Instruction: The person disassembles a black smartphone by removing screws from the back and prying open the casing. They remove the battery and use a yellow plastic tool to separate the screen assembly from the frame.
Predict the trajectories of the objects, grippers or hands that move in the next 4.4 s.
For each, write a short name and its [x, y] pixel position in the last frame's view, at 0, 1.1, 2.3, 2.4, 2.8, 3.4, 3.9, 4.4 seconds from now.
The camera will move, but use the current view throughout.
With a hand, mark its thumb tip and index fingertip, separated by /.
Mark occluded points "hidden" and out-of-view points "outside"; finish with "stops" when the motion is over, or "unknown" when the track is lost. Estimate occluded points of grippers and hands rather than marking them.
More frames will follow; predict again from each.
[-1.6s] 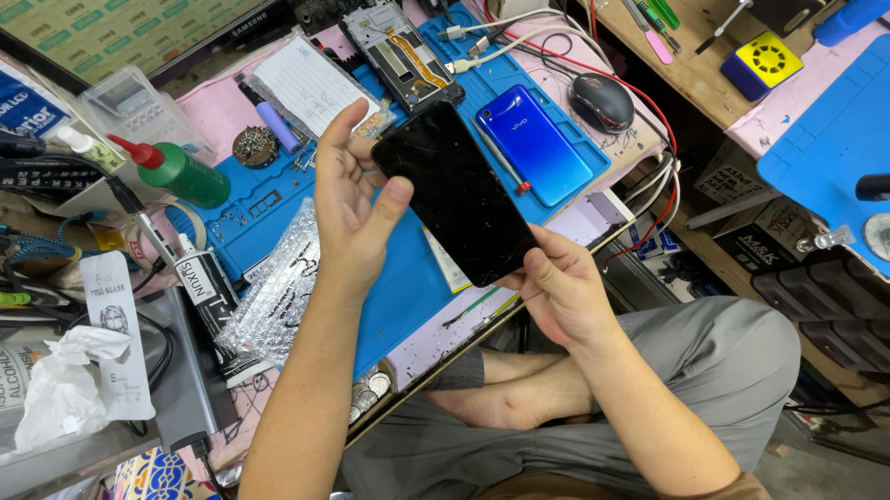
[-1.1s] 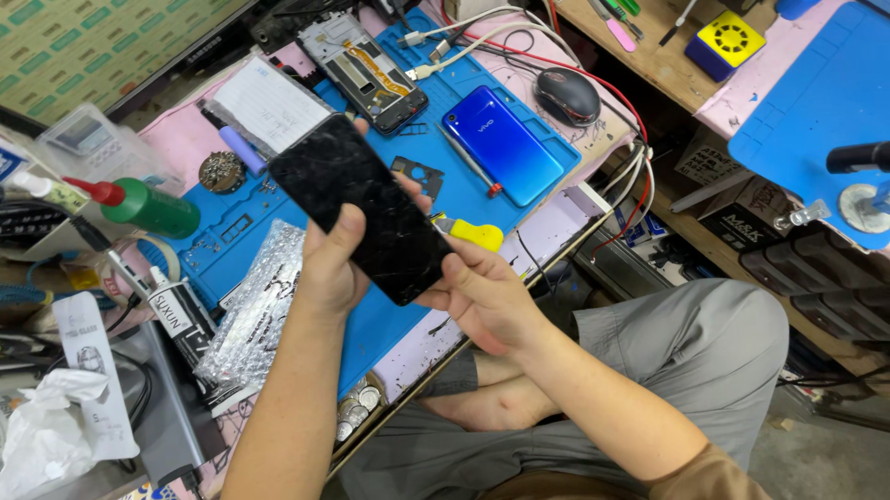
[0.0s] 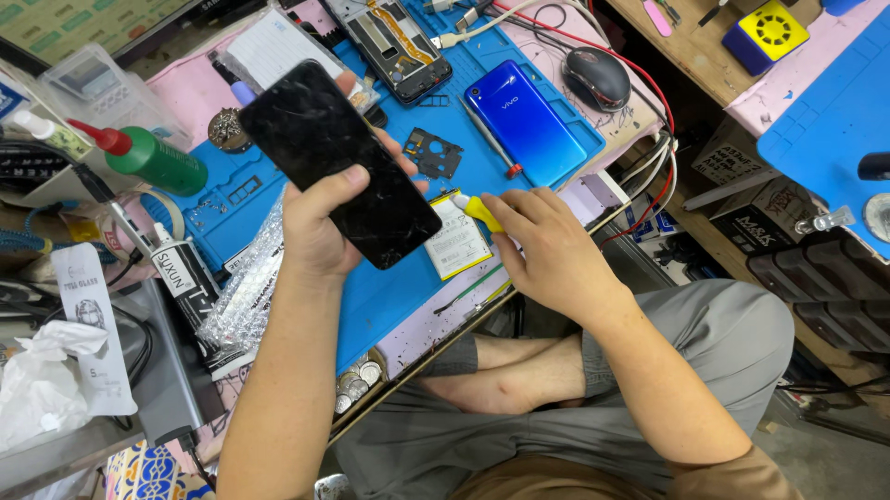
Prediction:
black smartphone with cracked screen: [341, 164] [369, 173] [402, 191] [401, 191] [414, 194] [430, 207] [449, 224] [451, 242]
yellow-handled blade tool: [481, 211] [509, 249] [512, 228] [512, 228] [515, 228] [546, 218] [521, 209] [523, 217]
left hand: [358, 174]/[345, 75] [379, 160]/[390, 89] [447, 208]/[444, 150] [447, 208]/[443, 150] [455, 213]/[449, 150] [460, 237]/[468, 197] [464, 253]/[475, 219] [469, 268]/[477, 241]
right hand: [500, 236]/[487, 198] [478, 248]/[481, 225] [478, 216]/[476, 196] [478, 217]/[476, 196] [479, 214]/[483, 203] [494, 217]/[509, 192] [492, 213]/[493, 183] [507, 233]/[493, 214]

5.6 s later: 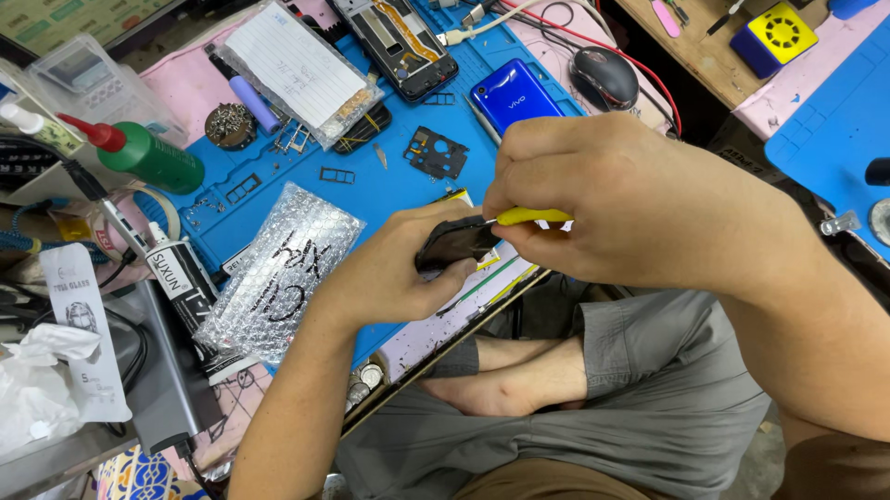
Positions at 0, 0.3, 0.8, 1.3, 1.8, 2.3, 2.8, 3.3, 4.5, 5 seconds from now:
black smartphone with cracked screen: [456, 243] [459, 252] [451, 263] [434, 236] [429, 252] [434, 255] [410, 248] [364, 225] [430, 243] [443, 235]
yellow-handled blade tool: [528, 215] [525, 227] [506, 210] [487, 194] [465, 193] [436, 221] [474, 195] [481, 284] [518, 266] [511, 267]
left hand: [469, 270]/[492, 219] [475, 274]/[495, 219] [484, 312]/[499, 252] [476, 266]/[405, 157] [473, 258]/[403, 218] [472, 252]/[398, 213] [461, 247]/[377, 218] [398, 208]/[301, 186] [465, 237]/[403, 213] [471, 230]/[420, 203]
right hand: [512, 236]/[506, 218] [511, 257]/[498, 234] [531, 270]/[509, 259] [483, 229]/[471, 204] [449, 235]/[443, 190] [439, 260]/[420, 219] [466, 231]/[461, 191] [467, 283]/[481, 256] [492, 254]/[508, 230] [500, 242]/[509, 236]

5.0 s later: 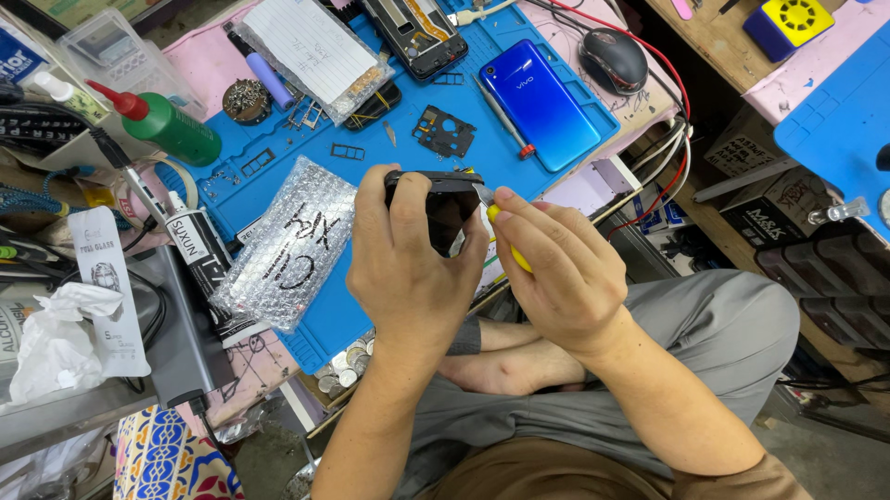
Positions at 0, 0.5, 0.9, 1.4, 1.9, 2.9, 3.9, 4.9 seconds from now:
yellow-handled blade tool: [509, 242] [492, 210] [493, 219] [506, 219] [540, 224] [499, 212] [493, 217] [518, 245]
left hand: [471, 206]/[418, 174] [475, 210]/[423, 185] [478, 215]/[432, 189] [478, 212]/[433, 184] [469, 213]/[418, 183] [477, 207]/[429, 178] [477, 213]/[437, 186] [480, 215]/[437, 193]
right hand: [500, 218]/[507, 209] [504, 222]/[500, 206] [507, 231]/[503, 220] [510, 222]/[517, 215] [531, 213]/[544, 211] [503, 220]/[508, 214] [497, 215]/[506, 220] [511, 221]/[498, 205]

